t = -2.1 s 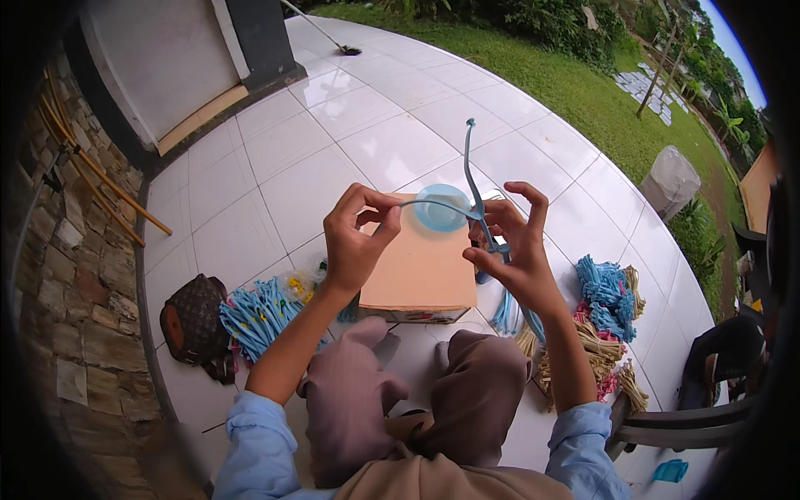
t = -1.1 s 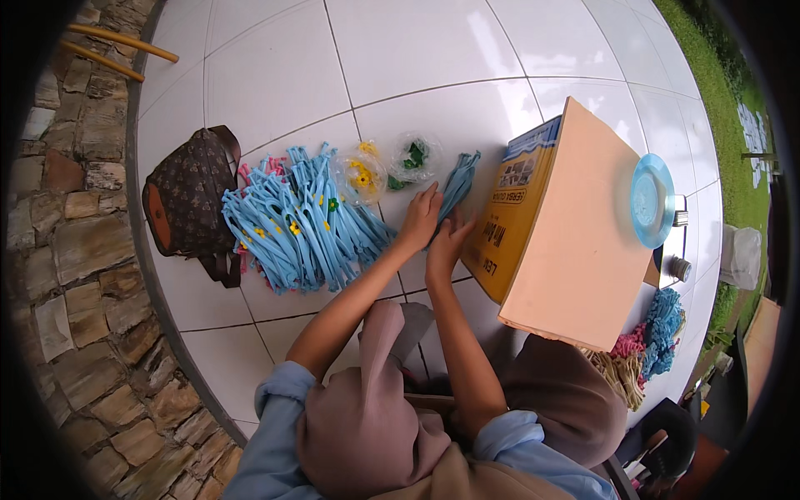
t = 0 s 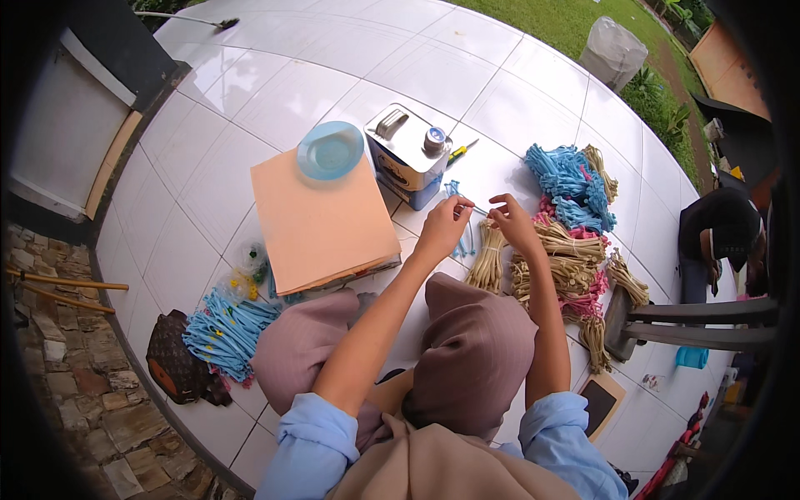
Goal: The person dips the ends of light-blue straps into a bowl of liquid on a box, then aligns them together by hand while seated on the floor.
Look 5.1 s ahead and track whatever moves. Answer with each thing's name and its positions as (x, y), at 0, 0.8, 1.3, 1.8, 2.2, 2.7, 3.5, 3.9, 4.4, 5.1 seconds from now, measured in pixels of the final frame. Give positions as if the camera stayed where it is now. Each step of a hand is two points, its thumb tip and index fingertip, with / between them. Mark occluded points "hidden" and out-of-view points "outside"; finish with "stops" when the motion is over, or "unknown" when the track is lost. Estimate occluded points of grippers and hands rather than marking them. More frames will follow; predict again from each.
light-blue sandal straps: (472, 210) (475, 193) (471, 170) (362, 179) (357, 195) (340, 234) (335, 254) (390, 221) (420, 214) (384, 199)
left hand: (469, 210)/(469, 205) (460, 211)/(460, 200) (445, 157)/(451, 143) (362, 203)/(389, 225) (355, 228)/(355, 208) (352, 227)/(351, 200) (300, 161)/(335, 152) (341, 161)/(385, 131) (210, 210)/(244, 135) (349, 216)/(373, 196)
right hand: (491, 211)/(491, 201) (481, 220)/(496, 200) (503, 187)/(506, 128) (396, 181)/(450, 128) (437, 159)/(469, 127) (354, 225)/(410, 136) (449, 218)/(471, 164) (407, 246)/(409, 195) (421, 190)/(436, 160) (405, 212)/(384, 162)

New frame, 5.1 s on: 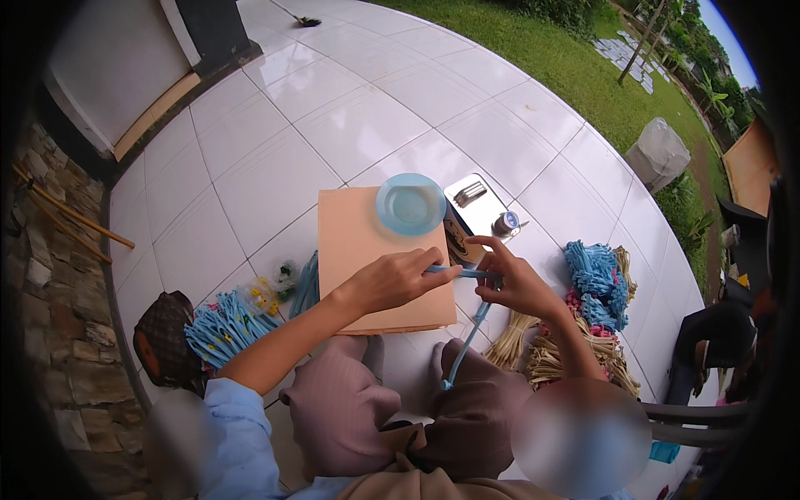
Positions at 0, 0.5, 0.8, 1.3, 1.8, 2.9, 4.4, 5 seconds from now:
light-blue sandal straps: (465, 274) (434, 250) (429, 245) (430, 247) (429, 247) (422, 244) (424, 247) (429, 247)
left hand: (427, 279)/(458, 268) (392, 269)/(406, 253) (390, 263)/(408, 247) (389, 265)/(407, 247) (394, 270)/(410, 249) stops
right hand: (480, 290)/(473, 239) (454, 256)/(459, 224) (451, 252)/(459, 223) (444, 265)/(466, 237) (444, 270)/(445, 241) (437, 241)/(434, 212) (432, 271)/(431, 243) (454, 259)/(450, 240)

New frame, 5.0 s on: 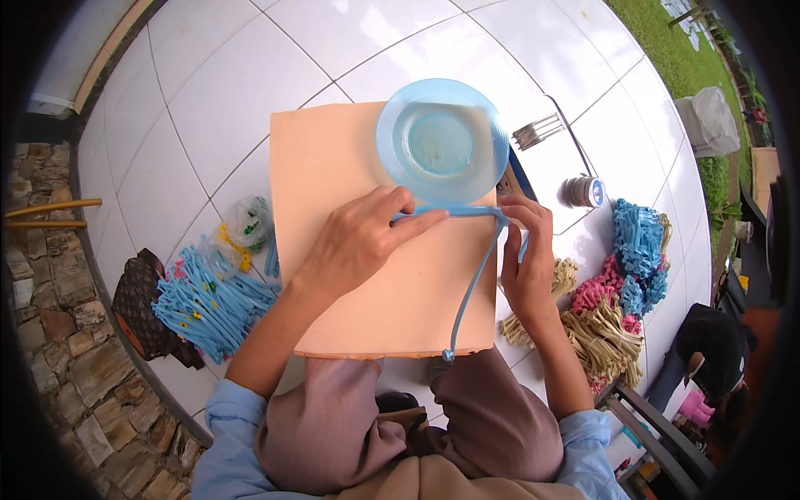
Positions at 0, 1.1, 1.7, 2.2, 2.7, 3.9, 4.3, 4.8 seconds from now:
light-blue sandal straps: (465, 211) (597, 466) (628, 447) (661, 439) (571, 488) (476, 228) stops
left hand: (406, 237)/(440, 213) (541, 419)/(589, 474) (570, 398)/(538, 356) (567, 431)/(551, 389) unknown

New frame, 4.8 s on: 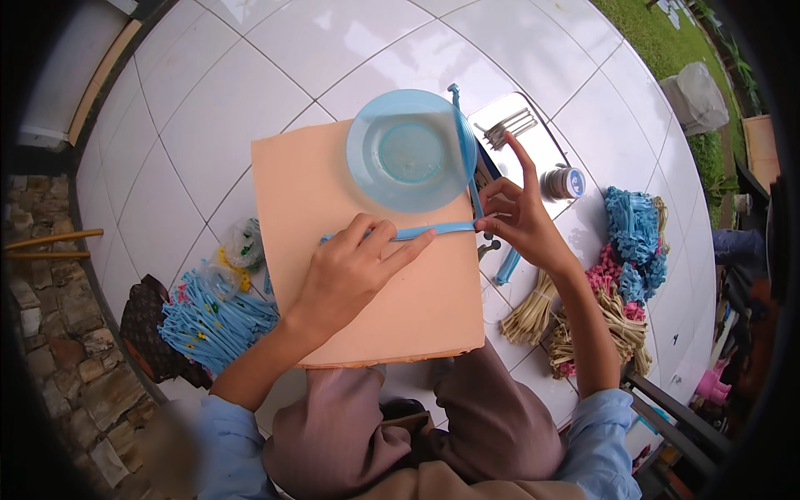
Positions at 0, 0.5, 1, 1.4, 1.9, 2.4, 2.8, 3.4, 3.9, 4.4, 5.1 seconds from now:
light-blue sandal straps: (455, 227) (439, 231) (433, 232) (436, 233) (438, 232) (439, 231) (435, 231) (441, 232) (451, 239) (435, 231) (434, 233)
right hand: (477, 226)/(506, 140) (476, 218)/(441, 164) (438, 217)/(412, 173) (434, 220)/(413, 176) (445, 224)/(435, 162) (469, 250)/(458, 226) (465, 255)/(449, 234) (469, 238)/(457, 215) (482, 239)/(488, 220) (447, 213)/(450, 174) (496, 216)/(492, 186)

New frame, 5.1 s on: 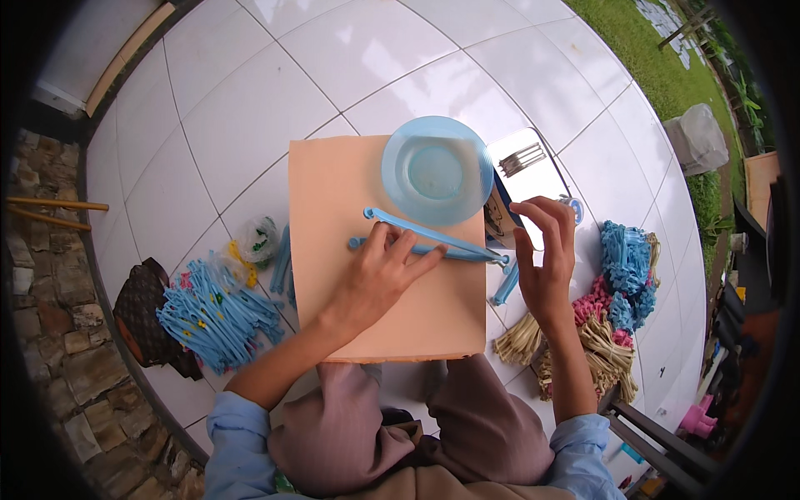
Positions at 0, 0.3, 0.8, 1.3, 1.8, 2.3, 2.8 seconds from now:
light-blue sandal straps: (448, 246) (445, 244) (443, 241) (451, 255) (358, 421) (197, 280) (307, 251)
left hand: (401, 256)/(441, 245) (404, 256)/(445, 245) (405, 255)/(446, 243) (404, 264)/(422, 250) (223, 362)/(203, 363) (209, 324)/(216, 255) (308, 279)/(296, 252)
right hand: (506, 234)/(506, 206) (474, 284)/(465, 254) (474, 278)/(468, 248) (493, 274)/(505, 256) (486, 439)/(558, 469) (171, 235)/(191, 177) (315, 280)/(332, 253)

